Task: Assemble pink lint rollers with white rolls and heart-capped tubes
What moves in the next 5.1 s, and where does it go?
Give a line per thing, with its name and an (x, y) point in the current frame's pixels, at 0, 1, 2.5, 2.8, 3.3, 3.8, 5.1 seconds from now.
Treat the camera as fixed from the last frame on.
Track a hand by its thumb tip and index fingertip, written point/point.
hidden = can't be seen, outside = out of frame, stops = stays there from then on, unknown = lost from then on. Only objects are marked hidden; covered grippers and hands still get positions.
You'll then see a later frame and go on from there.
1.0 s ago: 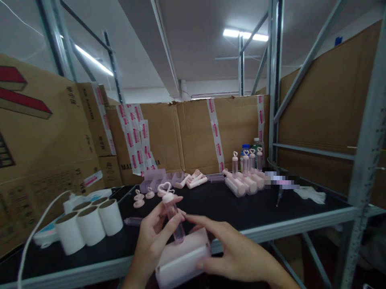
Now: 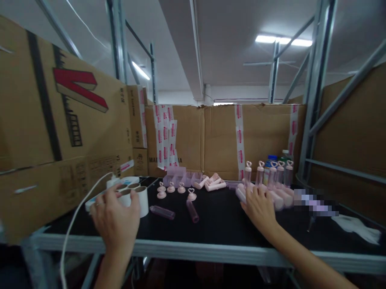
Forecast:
white adhesive roll: (141, 201) (140, 200) (156, 197) (167, 201) (170, 202) (176, 201) (154, 204)
pink heart-topped cap: (191, 193) (191, 193) (196, 190) (198, 191) (202, 195) stops
pink round end plug: (192, 197) (192, 197) (192, 197) (193, 196) (191, 179) (183, 191) hidden
left hand: (133, 190)/(123, 184) (145, 197)/(143, 192) (160, 190)/(148, 181) (170, 191)/(155, 181) (178, 196)/(167, 179) (183, 201)/(178, 183) (146, 187)/(150, 186)
right hand: (246, 201)/(247, 189) (204, 198)/(200, 194) (191, 192)/(193, 189) (191, 199)/(191, 195) (192, 177)/(187, 175) (184, 191)/(176, 189) (192, 199)/(195, 200)

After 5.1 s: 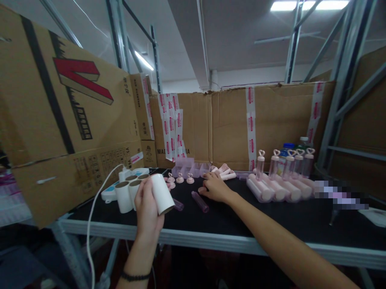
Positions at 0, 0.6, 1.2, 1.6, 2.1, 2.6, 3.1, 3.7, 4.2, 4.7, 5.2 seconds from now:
white adhesive roll: (162, 194) (170, 185) (178, 192) (186, 198) (166, 193) (172, 192) (180, 195) (194, 196) (196, 196) stops
pink roller frame: (223, 169) (223, 169) (223, 169) (223, 169) (222, 172) (224, 172) (222, 173) (208, 192) (207, 196) stops
pink round end plug: hidden (153, 186) (167, 177) (166, 177) (164, 177) (171, 176) (174, 180) (183, 182) hidden hidden hidden
pink round end plug: (202, 190) (189, 186) (187, 204) (188, 214) (169, 207) (175, 208) (185, 208) (205, 209) hidden hidden hidden
left hand: (153, 177)/(157, 177) (159, 181)/(154, 185) (168, 179)/(166, 179) (182, 180)/(183, 177) (165, 182)/(165, 178) (171, 181)/(173, 179) (176, 184)/(177, 181) (189, 185)/(183, 181) (194, 185)/(189, 178) (198, 188)/(193, 179) (202, 191)/(191, 176)
right hand: (201, 189)/(204, 190) (186, 191)/(186, 181) (180, 219)/(180, 178) (178, 226)/(180, 172) (220, 165)/(220, 165) (220, 176)/(221, 172) (217, 159)/(215, 165) (202, 173)/(199, 185) (201, 173)/(194, 180) (201, 172)/(200, 182) (201, 174)/(200, 183)

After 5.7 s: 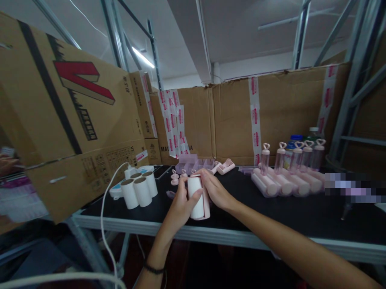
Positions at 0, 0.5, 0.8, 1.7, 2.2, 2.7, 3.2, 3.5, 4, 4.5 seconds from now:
white adhesive roll: (195, 197) (160, 192) (159, 190) (166, 191) (165, 192) (165, 192) (163, 192) (164, 192) (166, 192) (175, 188)
pink roller frame: (205, 197) (166, 185) (169, 186) (176, 189) (175, 190) (174, 191) (174, 191) (175, 190) (178, 190) (185, 187)
translucent purple handle tube: hidden (199, 195) (206, 180) (190, 185) (188, 186) (187, 187) (187, 187) (186, 187) (189, 187) (203, 181)
left hand: (201, 189)/(194, 180) (158, 178)/(166, 176) (165, 177)/(165, 174) (176, 178)/(172, 175) (173, 180)/(174, 178) (173, 180)/(174, 179) (174, 179)/(172, 177) (175, 179)/(173, 177) (184, 184)/(176, 178) (183, 183)/(170, 167)
right hand: (202, 172)/(193, 179) (201, 201)/(206, 198) (199, 180)/(200, 178) (196, 187)/(193, 184) (199, 188)/(189, 180) (200, 188)/(186, 182) (200, 189)/(187, 181) (198, 190)/(186, 182) (196, 193)/(186, 183) (202, 190)/(203, 177)

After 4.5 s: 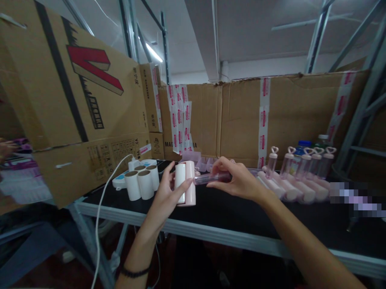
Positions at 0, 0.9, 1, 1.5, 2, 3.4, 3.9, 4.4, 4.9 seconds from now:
white adhesive roll: (180, 183) (175, 191) (174, 192) (171, 198) (169, 208) (169, 214) (167, 214) (164, 215) (155, 188)
pink roller frame: (191, 183) (183, 218) (181, 220) (176, 189) (175, 196) (176, 200) (171, 200) (165, 201) (141, 186)
translucent purple handle tube: (210, 178) (179, 182) (180, 181) (197, 181) (204, 188) (213, 193) (186, 188) (156, 183) (114, 179)
pink heart-topped cap: hidden (215, 173) (215, 176) (212, 169) (212, 180) (221, 185) (183, 171) (151, 159) (81, 173)
left hand: (190, 178)/(176, 162) (191, 179)/(188, 177) (189, 176)/(189, 180) (202, 186)/(204, 186) (210, 191)/(210, 191) (218, 196)/(215, 189) unknown
right hand: (209, 187)/(210, 174) (210, 180)/(214, 177) (210, 180)/(213, 177) (211, 160)/(213, 173) (212, 172)/(215, 186) (223, 174)/(223, 193) (200, 153)/(201, 152) (187, 154)/(189, 150) (189, 154)/(192, 151)

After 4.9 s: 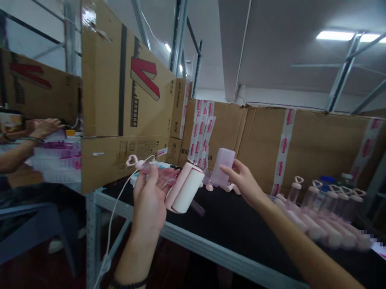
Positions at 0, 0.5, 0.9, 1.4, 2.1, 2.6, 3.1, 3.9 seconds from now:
white adhesive roll: (188, 191) (222, 202) (241, 214) (268, 225) (282, 215) (279, 210) stops
pink roller frame: (178, 186) (212, 196) (229, 204) (270, 216) (282, 208) (279, 202) stops
translucent purple handle tube: (159, 174) (195, 183) (213, 188) (262, 188) (281, 189) (278, 185) (280, 189) (280, 189)
pink heart-topped cap: (137, 163) (176, 172) (196, 171) (263, 168) (283, 174) (280, 172) (283, 176) (283, 176)
translucent purple roller cover: (223, 167) (237, 210) (240, 215) (266, 226) (277, 218) (276, 213) stops
left hand: (160, 164)/(158, 168) (193, 172)/(190, 178) (214, 177)/(210, 180) (267, 182)/(261, 179) (278, 198)/(274, 193) (279, 195)/(275, 188) (254, 174)/(250, 169) (172, 178)/(169, 179)
right hand: (221, 165)/(220, 162) (234, 211)/(232, 198) (239, 217)/(237, 197) (274, 238)/(271, 221) (286, 228)/(285, 209) (284, 241)/(280, 225) (279, 244)/(274, 237) (212, 177)/(213, 174)

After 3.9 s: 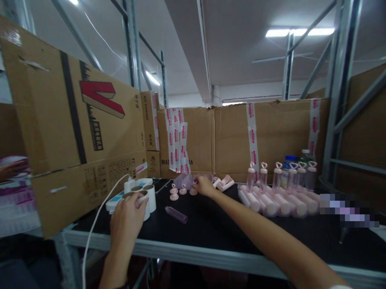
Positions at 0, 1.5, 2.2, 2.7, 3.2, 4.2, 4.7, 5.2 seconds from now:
white adhesive roll: (143, 206) (211, 218) (210, 219) (210, 219) (198, 198) (200, 200) (200, 201) (202, 202)
pink heart-topped cap: (195, 185) hidden hidden (195, 200) stops
pink round end plug: (194, 192) (216, 195) (207, 203) (210, 203) (184, 192) (183, 195) stops
pink round end plug: (194, 193) hidden hidden hidden (219, 205) (217, 206) (215, 206) (217, 211)
left hand: (146, 198)/(144, 199) (212, 212)/(211, 207) (213, 212)/(203, 193) (212, 213)/(215, 201) (199, 200)/(189, 189) (197, 198)/(187, 194) stops
right hand: (191, 184)/(193, 180) (217, 200)/(214, 195) (217, 220)/(203, 192) (222, 195)/(217, 185) (219, 207)/(220, 204) (218, 209)/(215, 198) (217, 219)/(216, 197) (217, 221)/(217, 204)

